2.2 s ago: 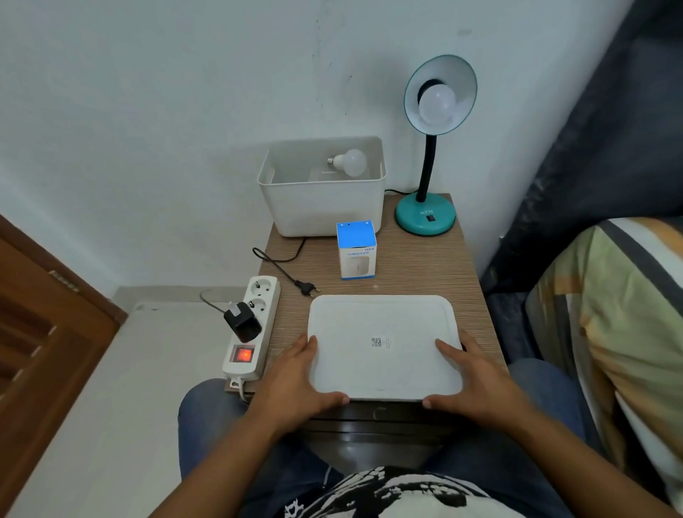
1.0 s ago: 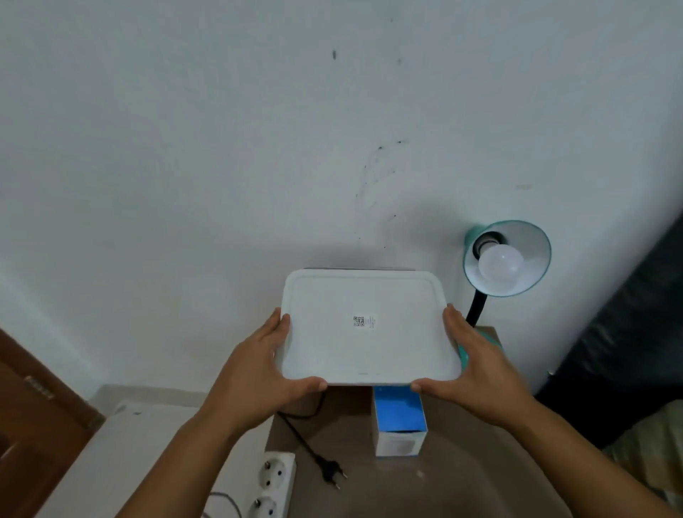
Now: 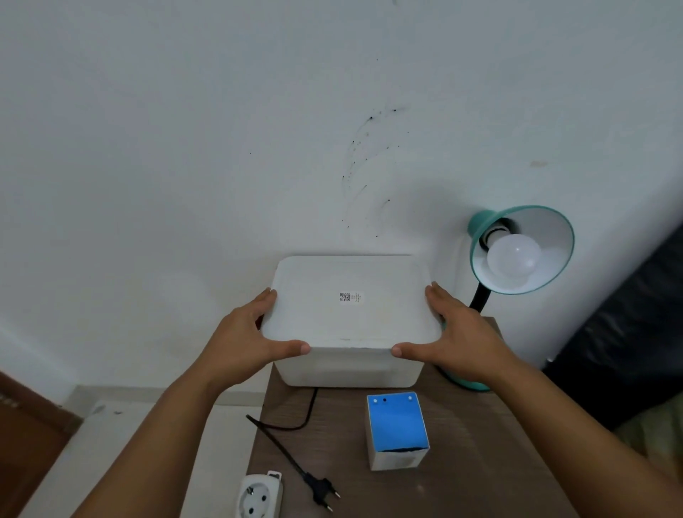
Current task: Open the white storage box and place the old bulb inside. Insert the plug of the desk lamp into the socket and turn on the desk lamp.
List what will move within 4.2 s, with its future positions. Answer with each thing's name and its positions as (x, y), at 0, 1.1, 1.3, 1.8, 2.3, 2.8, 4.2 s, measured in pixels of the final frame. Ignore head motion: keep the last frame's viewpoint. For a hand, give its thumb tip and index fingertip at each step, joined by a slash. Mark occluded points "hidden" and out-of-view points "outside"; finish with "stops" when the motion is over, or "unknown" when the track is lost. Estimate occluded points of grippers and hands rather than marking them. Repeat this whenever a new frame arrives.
black lamp plug: (320, 489) (320, 489) (320, 489) (320, 489) (320, 489) (322, 492) (257, 485)
left hand: (309, 347)/(272, 284) (308, 347)/(278, 287) (307, 345)/(274, 287) (304, 339)/(273, 288) (240, 406)/(225, 363) outside/(227, 501) outside/(243, 492)
right hand: (393, 349)/(429, 279) (394, 354)/(425, 284) (390, 352)/(422, 284) (393, 349)/(421, 285) (417, 397)/(424, 355) outside/(304, 491) (253, 498)/(238, 500)

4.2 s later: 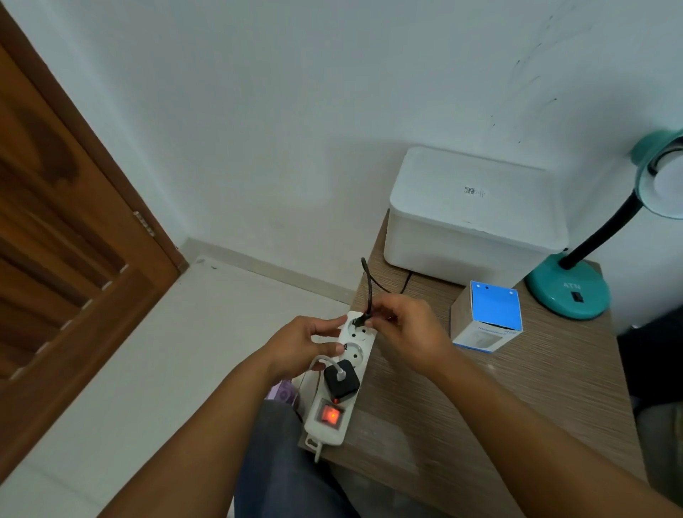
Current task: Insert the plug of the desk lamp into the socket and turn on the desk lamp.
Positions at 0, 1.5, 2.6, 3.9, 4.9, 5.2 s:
left hand: (344, 347)/(352, 320) (342, 345)/(345, 321) (566, 397)/(571, 362) (563, 344)/(559, 286) (574, 344)/(560, 286) (576, 343)/(564, 286)
right hand: (369, 319)/(360, 315) (361, 334)/(360, 313) (603, 418)/(605, 389) (574, 325)/(590, 292) stops

